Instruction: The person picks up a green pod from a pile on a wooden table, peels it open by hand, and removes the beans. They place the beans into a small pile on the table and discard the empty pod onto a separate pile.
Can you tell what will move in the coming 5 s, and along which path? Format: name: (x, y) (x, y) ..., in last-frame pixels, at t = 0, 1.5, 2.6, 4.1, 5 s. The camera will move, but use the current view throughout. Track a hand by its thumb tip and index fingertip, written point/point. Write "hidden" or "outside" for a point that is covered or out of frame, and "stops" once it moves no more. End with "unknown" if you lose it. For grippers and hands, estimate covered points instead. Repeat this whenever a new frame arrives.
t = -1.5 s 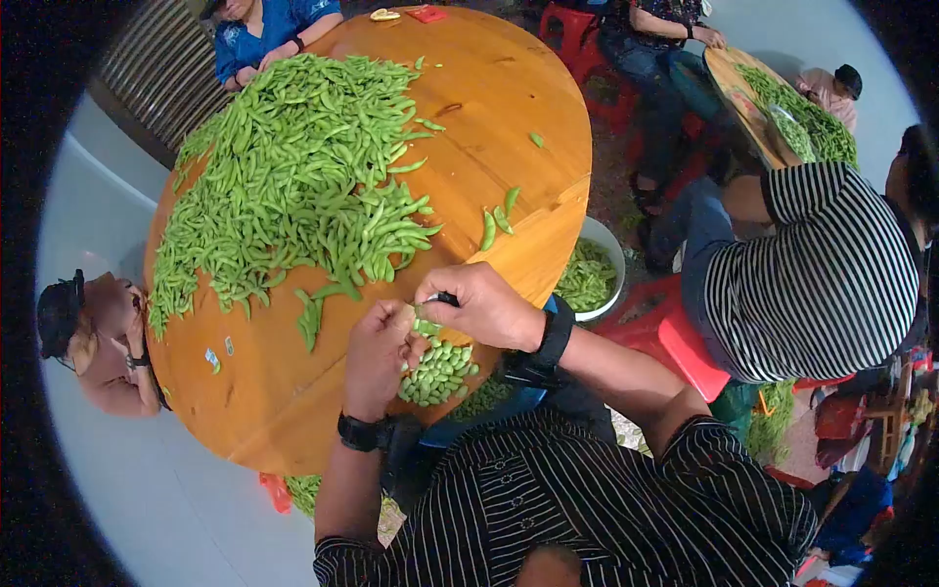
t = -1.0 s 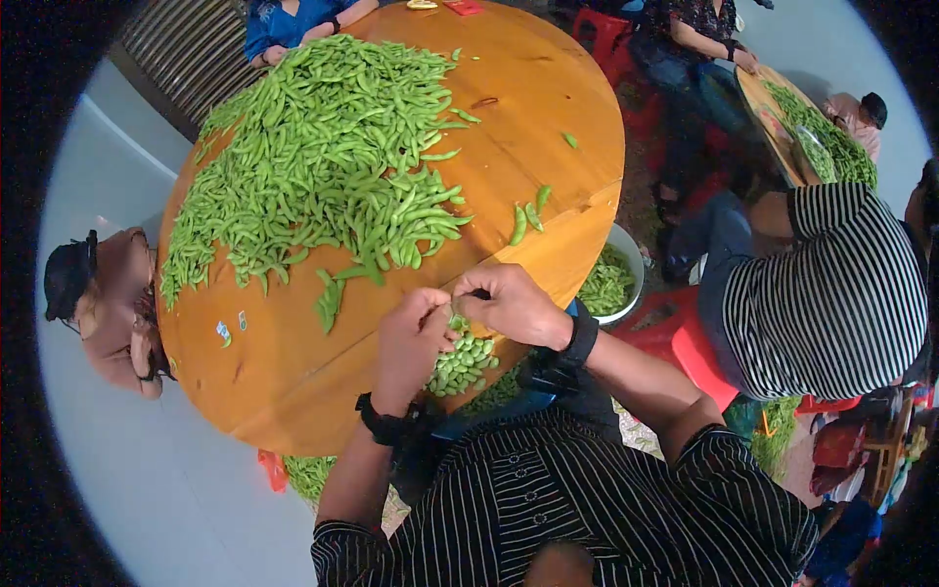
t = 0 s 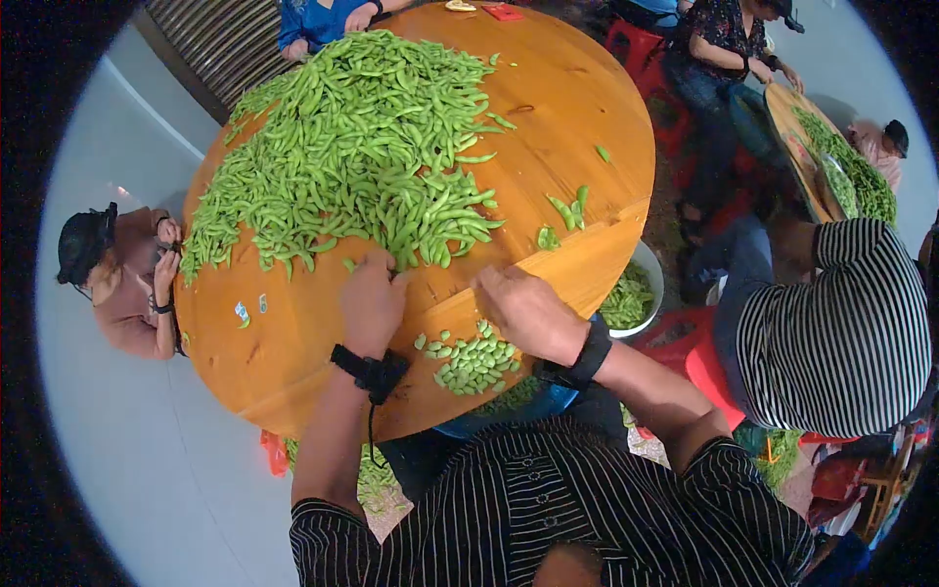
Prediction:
small black-handled knife: hidden (499, 300) (499, 304) hidden (480, 299)
green bean pod: hidden (470, 295) (484, 306) (510, 266) (530, 236)
left hand: (404, 275)/(384, 264) (475, 313)/(465, 302) (481, 325)/(466, 314) (465, 319)/(470, 309) (393, 269)/(388, 258)
right hand: (488, 299)/(486, 282) (494, 309)/(485, 309) (494, 313)/(492, 321) (524, 270)/(528, 270) (477, 301)/(474, 299)

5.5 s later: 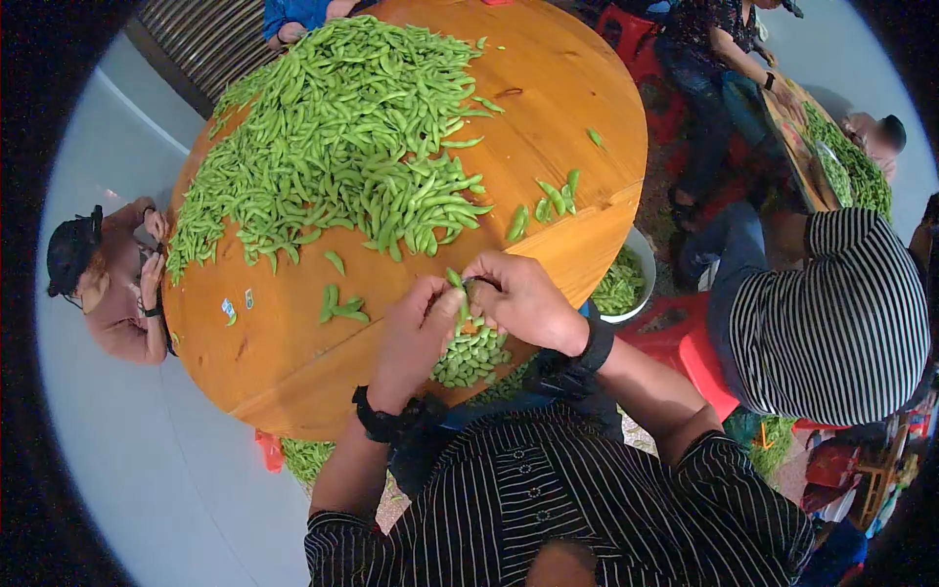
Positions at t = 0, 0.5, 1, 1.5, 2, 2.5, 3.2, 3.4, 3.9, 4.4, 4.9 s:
small black-handled knife: (483, 282) (498, 281) (494, 290) (496, 289) (496, 283) (497, 280) (517, 257) (522, 251) (468, 289) (472, 281) (478, 281)
green bean pod: (458, 291) (444, 288) (464, 285) (470, 290) (475, 290) (472, 287) (429, 277) (439, 287) (448, 298) (444, 304) (455, 299)
left hand: (454, 295)/(455, 303) (454, 295)/(458, 287) (468, 305)/(460, 297) (471, 311)/(458, 302) (474, 312)/(468, 303) (462, 294)/(464, 299) (419, 269)/(434, 279) (430, 279)/(445, 280) (447, 310)/(451, 279) (434, 310)/(432, 296) (463, 316)/(446, 310)
right hand: (470, 285)/(469, 286) (487, 287)/(482, 280) (485, 297)/(475, 290) (493, 293)/(482, 284) (490, 288)/(486, 288) (489, 292)/(492, 299) (519, 255)/(520, 250) (520, 249)/(533, 249) (454, 306)/(453, 302) (458, 296)/(465, 295) (457, 293)/(457, 300)

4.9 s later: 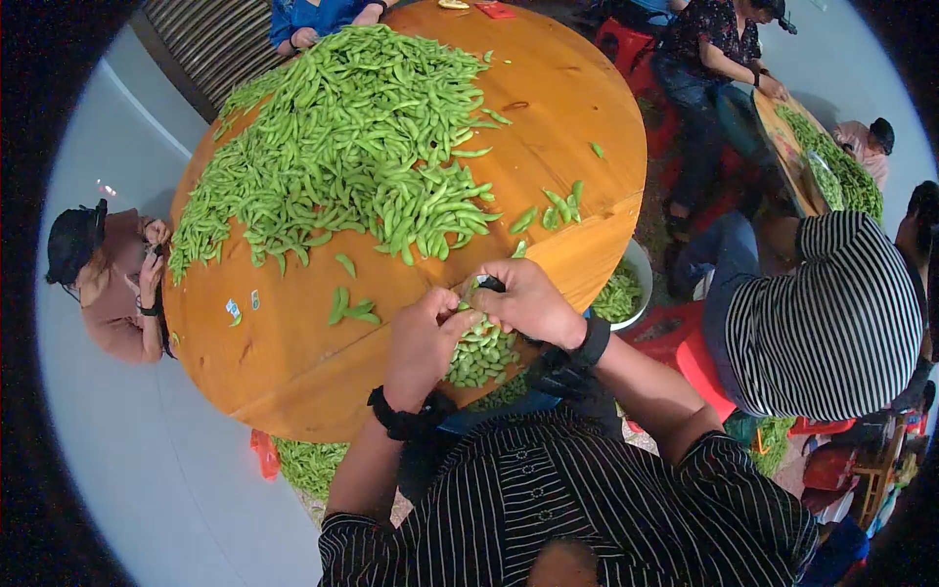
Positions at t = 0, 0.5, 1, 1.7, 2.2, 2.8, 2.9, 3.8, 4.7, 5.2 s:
small black-handled knife: (491, 283) (493, 282) (518, 302) (530, 211) (517, 240) (498, 285) (500, 287) (485, 296) (485, 304) (487, 305)
green bean pod: (468, 301) (469, 305) (474, 296) (527, 220) hidden hidden hidden hidden hidden hidden
left hand: (475, 317)/(458, 312) (462, 301)/(472, 303) (466, 299)/(459, 286) (455, 284)/(444, 274) (433, 271)/(425, 266) (462, 289)/(462, 287) (466, 290)/(466, 288) (456, 293)/(460, 294) (455, 297)/(459, 298) (459, 290)/(464, 288)
right hand: (471, 295)/(471, 301) (472, 293)/(469, 298) (479, 293)/(474, 296) (522, 219)/(528, 212) (510, 246)/(518, 235) (491, 288)/(482, 273) (493, 300)/(484, 282) (490, 300)/(483, 289) (491, 309)/(479, 294) (493, 307)/(489, 300)

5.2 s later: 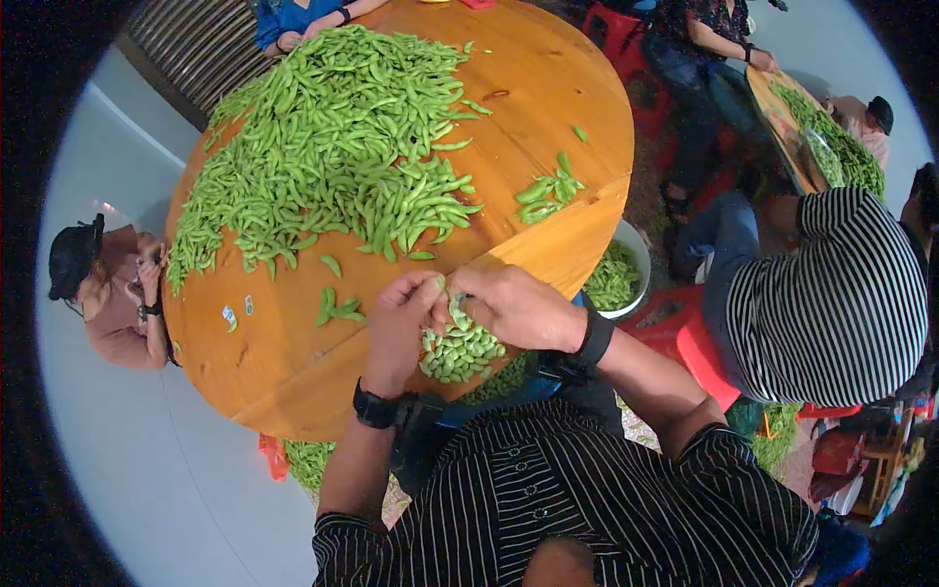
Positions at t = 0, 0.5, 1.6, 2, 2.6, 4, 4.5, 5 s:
small black-handled knife: (464, 299) (487, 279) (477, 278) (477, 279) (487, 273) (490, 291) stops
green bean pod: (445, 288) (452, 289) (450, 285) (451, 288) (469, 275) hidden hidden hidden
left hand: (437, 285)/(443, 283) (441, 291)/(442, 280) (435, 278)/(443, 284) (441, 286)/(444, 282) (447, 295)/(449, 288) (464, 302)/(466, 298) (462, 304)/(462, 300) (458, 300)/(457, 294)
right hand: (470, 301)/(466, 294) (461, 287)/(457, 291) (457, 282)/(455, 282) (458, 288)/(458, 290) (481, 276)/(478, 270) (480, 296)/(470, 281) (483, 299)/(477, 287) (477, 304)/(469, 298)

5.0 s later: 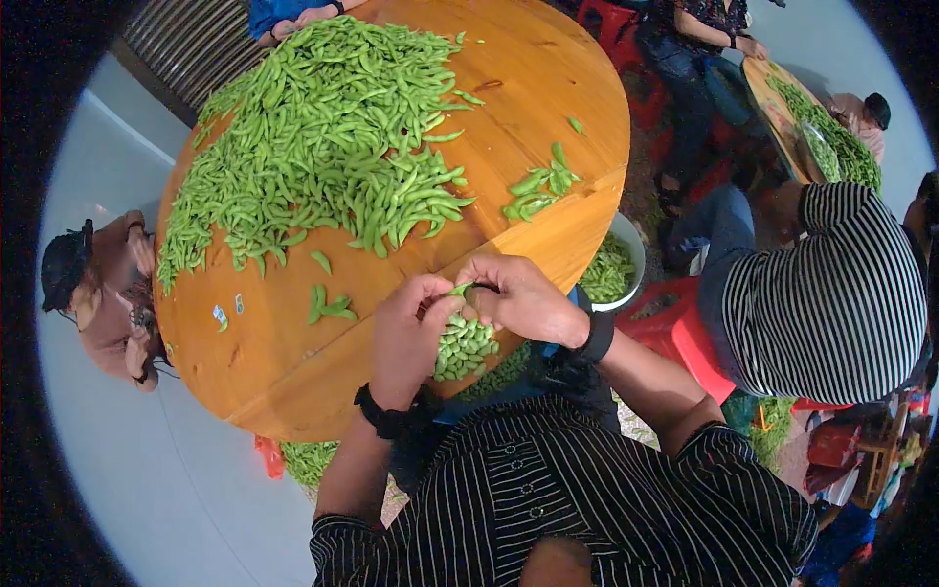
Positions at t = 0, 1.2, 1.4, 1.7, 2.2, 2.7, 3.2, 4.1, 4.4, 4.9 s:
small black-handled knife: (483, 288) (465, 280) (462, 281) (491, 242) (484, 250) (485, 243) (464, 265) (479, 270) (483, 269) (482, 279)
green bean pod: (461, 291) (441, 277) (435, 281) hidden hidden hidden hidden hidden hidden hidden
green bean pod: hidden hidden hidden hidden hidden hidden (427, 269) (448, 284) (447, 275) (454, 275)
left hand: (451, 297)/(450, 290) (433, 275)/(449, 300) (432, 279)/(451, 297) (440, 317)/(438, 304) (346, 294)/(336, 283) (328, 236)/(328, 243) (416, 280)/(423, 282) (434, 293)/(448, 286) (436, 292)/(442, 282) (449, 292)/(447, 285)
right hand: (471, 300)/(462, 294) (447, 289)/(456, 288) (449, 285)/(457, 283) (483, 248)/(488, 235) (479, 252)/(474, 246) (485, 254)/(477, 240) (458, 270)/(449, 251) (473, 277)/(467, 268) (474, 272)/(467, 253) (475, 288)/(465, 275)

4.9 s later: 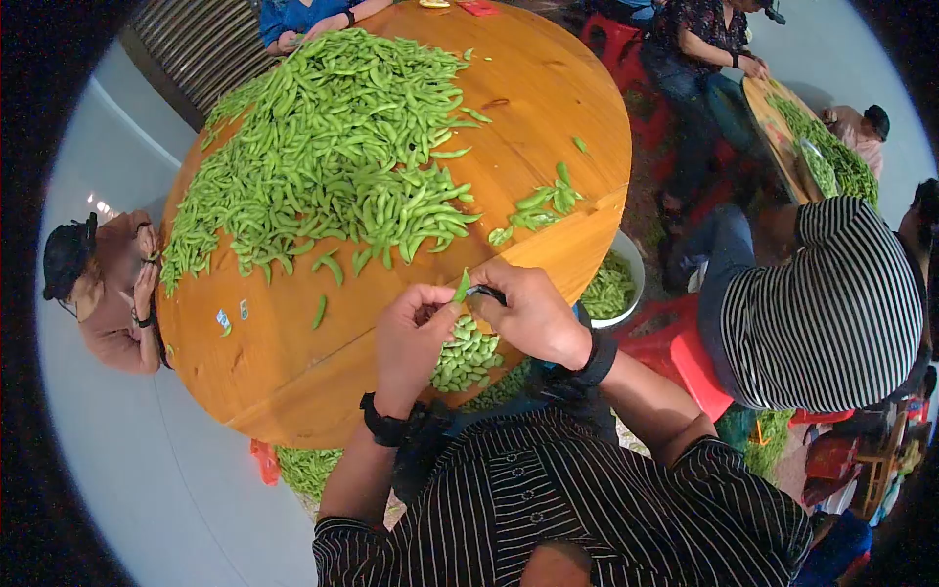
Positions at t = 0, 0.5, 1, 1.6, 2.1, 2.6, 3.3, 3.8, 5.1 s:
small black-handled knife: (489, 293) (489, 287) (509, 322) (499, 326) (493, 328) (473, 300) (547, 204) (479, 281) (478, 297)
green bean pod: (461, 289) (465, 286) (466, 290) (463, 284) (457, 289) (450, 300) (534, 212) hidden hidden
left hand: (456, 305)/(454, 299) (460, 310)/(454, 305) (456, 309)/(456, 304) (450, 307)/(446, 290) (442, 302)/(446, 301) (440, 303)/(447, 301) (447, 315)/(449, 306) (361, 273)/(353, 268) (450, 315)/(443, 308)
right hand: (481, 302)/(472, 289) (476, 295)/(469, 286) (474, 303)/(466, 301) (467, 303)/(464, 303) (464, 304)/(458, 304) (465, 307)/(456, 296) (547, 206)/(542, 198) (479, 289)/(472, 280) (472, 307)/(466, 297)

